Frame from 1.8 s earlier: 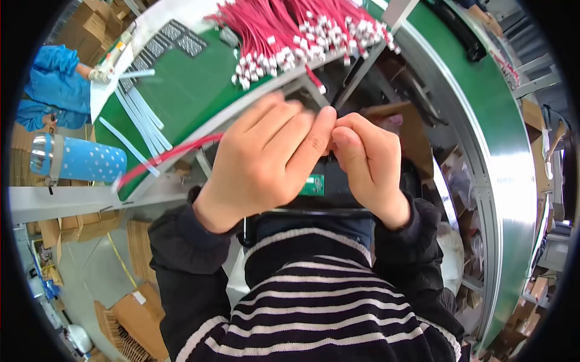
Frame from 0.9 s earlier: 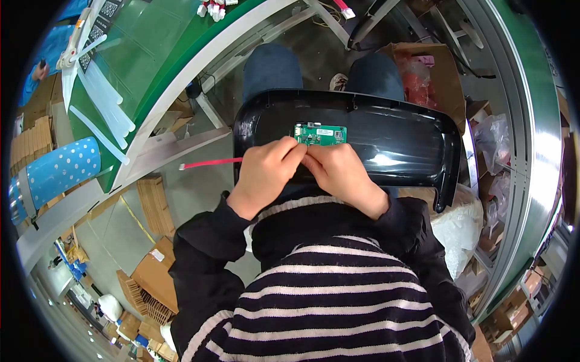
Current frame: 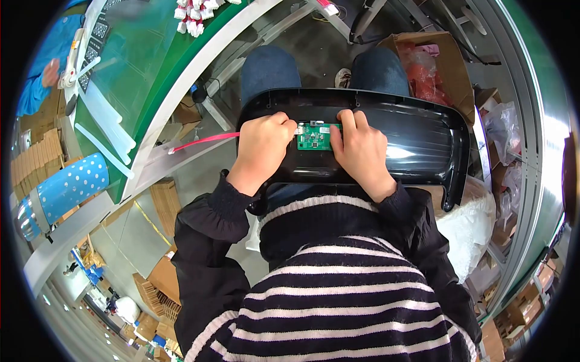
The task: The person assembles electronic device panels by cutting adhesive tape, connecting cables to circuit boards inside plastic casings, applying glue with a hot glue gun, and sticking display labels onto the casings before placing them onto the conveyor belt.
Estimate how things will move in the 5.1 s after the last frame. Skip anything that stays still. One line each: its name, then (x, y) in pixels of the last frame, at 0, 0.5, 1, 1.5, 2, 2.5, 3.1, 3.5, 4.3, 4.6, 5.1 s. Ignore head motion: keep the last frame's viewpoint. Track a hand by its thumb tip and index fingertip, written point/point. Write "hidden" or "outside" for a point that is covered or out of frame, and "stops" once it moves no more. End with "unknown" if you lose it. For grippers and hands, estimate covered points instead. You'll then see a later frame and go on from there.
black plastic casing with circuit board: (355, 138) (357, 137) (372, 139) (362, 140) (358, 140) (358, 140) (354, 140) (357, 140) (362, 143) (352, 142) (369, 143)
red cable with white connectors: (234, 135) (228, 132) (226, 138) (234, 137) (236, 132) (238, 129) (239, 136) (240, 134) (243, 133) (229, 142) (224, 145)
left hand: (288, 134)/(290, 130) (291, 133)/(290, 132) (291, 135)/(290, 135) (291, 135)/(293, 132) (289, 135)/(291, 130) (290, 135)/(291, 132) (291, 135)/(291, 132) (287, 135)/(288, 131) (295, 139)/(309, 118) (278, 143)/(261, 109) (279, 146)/(259, 109)
right hand: (336, 127)/(343, 122) (335, 127)/(343, 123) (335, 131)/(347, 129) (334, 131)/(344, 127) (335, 128)/(344, 125) (335, 128)/(344, 126) (332, 128)/(342, 127) (332, 128)/(343, 127) (334, 129)/(342, 125) (299, 128)/(298, 123) (298, 126)/(303, 124)

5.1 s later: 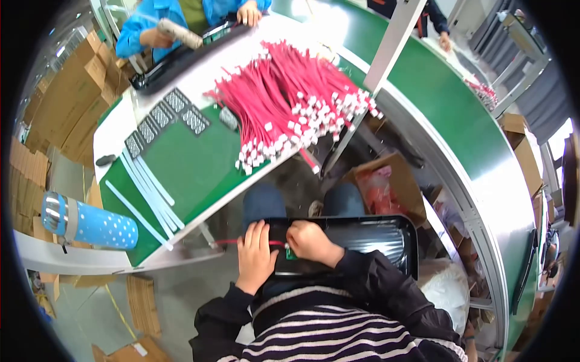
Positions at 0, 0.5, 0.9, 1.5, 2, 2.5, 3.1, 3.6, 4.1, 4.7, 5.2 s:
black plastic casing with circuit board: (337, 246) (331, 247) (328, 245) (328, 244) (351, 247) (505, 176) (490, 147) (490, 147) hidden hidden hidden
red cable with white connectors: (251, 242) (252, 243) (245, 241) (248, 247) (279, 249) (519, 118) (509, 126) (509, 126) hidden hidden hidden
black plastic casing with circuit board: (524, 271) (524, 271) (524, 271) (524, 271) (524, 271) (524, 271) (524, 271) (528, 234) (480, 233) (328, 263) (319, 257)
left hand: (277, 252)/(268, 225) (277, 254)/(270, 226) (288, 228)/(282, 213) (280, 235)/(284, 228) (264, 245)/(252, 227) (357, 278)/(364, 270) (322, 258)/(321, 252) (423, 239)/(425, 234) (439, 212)/(439, 215) (245, 249)/(251, 246) (238, 257)/(237, 249)
right hand: (291, 239)/(294, 238) (295, 186)/(297, 188) (300, 203)/(301, 199) (333, 223)/(341, 219) (420, 242)/(417, 238) (501, 244)/(499, 239) (524, 248)/(528, 247) (505, 225)/(512, 221) (472, 271)/(480, 250) (362, 169)/(367, 164) (379, 63)/(372, 68)

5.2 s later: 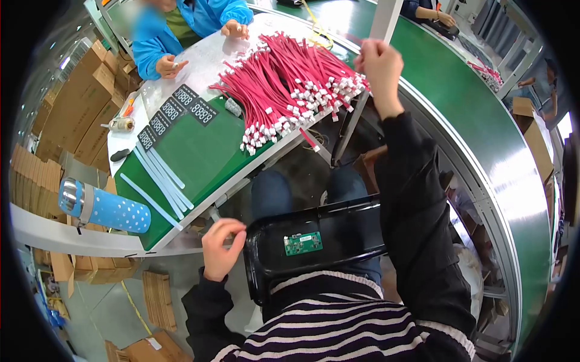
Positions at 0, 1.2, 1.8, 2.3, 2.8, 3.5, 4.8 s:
red cable with white connectors: hidden (251, 265) (243, 244) (245, 241) (254, 223) (246, 238) (247, 240)
left hand: (243, 234)/(242, 226) (299, 261)/(298, 256) (281, 242)/(282, 238) (281, 240)/(281, 241) (290, 240)/(292, 237) (280, 240)/(273, 221) (295, 232)/(289, 225)
right hand: (366, 43)/(361, 49) (301, 259)/(306, 258) (314, 234)/(319, 229) (317, 233)/(321, 226) (313, 235)/(320, 234) (291, 235)/(290, 232) (294, 177)/(293, 177)

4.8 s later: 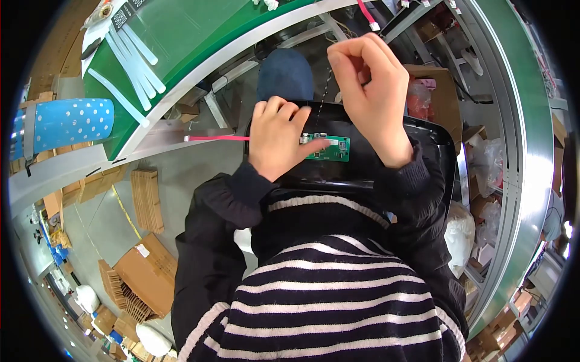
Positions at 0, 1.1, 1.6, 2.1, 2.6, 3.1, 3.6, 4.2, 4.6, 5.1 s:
black plastic casing with circuit board: (355, 154) (437, 198) (550, 164) (543, 77) hidden hidden hidden hidden hidden hidden
red cable with white connectors: (243, 138) (328, 190) hidden hidden hidden hidden hidden hidden hidden hidden
left hand: (313, 136)/(308, 124) (296, 139)/(301, 124) (369, 181)/(380, 162) (338, 150)/(343, 136) (346, 150)/(354, 139) (179, 18)/(156, 7) outside (177, 2)/outside unknown
right hand: (341, 53)/(340, 52) (465, 189)/(464, 173) (522, 233)/(521, 223) (544, 103)/(534, 95) (465, 45)/(462, 40) outside outside outside outside outside

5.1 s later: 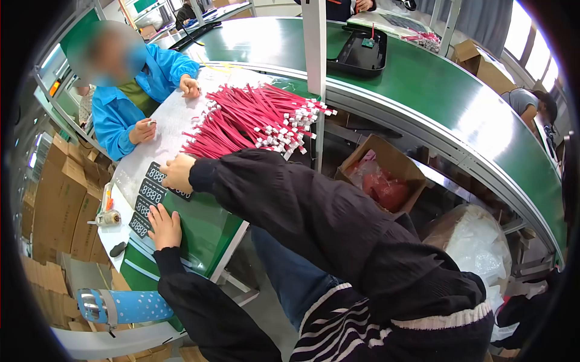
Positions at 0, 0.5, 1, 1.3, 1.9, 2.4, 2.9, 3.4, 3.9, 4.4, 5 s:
black plastic casing with circuit board: hidden hidden hidden hidden hidden (557, 195) (557, 195) (557, 195) (557, 195) (552, 184) (546, 180)
red cable with white connectors: hidden hidden hidden hidden (248, 58) (329, 232) (366, 245) (387, 260) (394, 260) hidden hidden
right hand: (178, 188)/(173, 184) (180, 186)/(180, 177) (220, 151)/(222, 148) (268, 111)/(275, 108) (259, 72)/(260, 73) (336, 245)/(339, 238) (384, 246)/(384, 248) (390, 262)/(399, 255) (521, 204)/(520, 204) (549, 213)/(557, 211) (534, 174)/(537, 166)

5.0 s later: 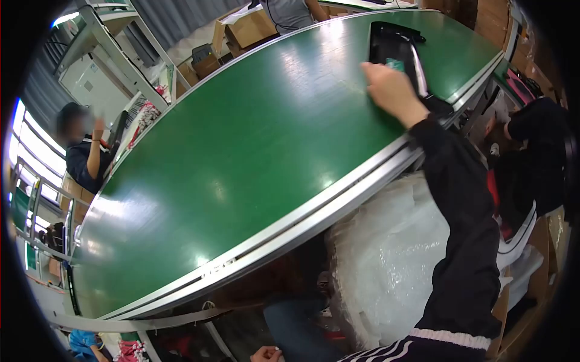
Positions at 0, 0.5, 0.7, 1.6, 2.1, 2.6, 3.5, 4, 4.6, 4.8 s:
black plastic casing with circuit board: (403, 65) (361, 89) (353, 88) outside outside outside outside outside outside outside
left hand: (279, 349)/(278, 348) outside outside outside outside outside outside outside outside outside
right hand: (376, 83)/(367, 69) (371, 90)/(378, 93) (369, 84)/(378, 78) outside outside outside outside outside outside outside

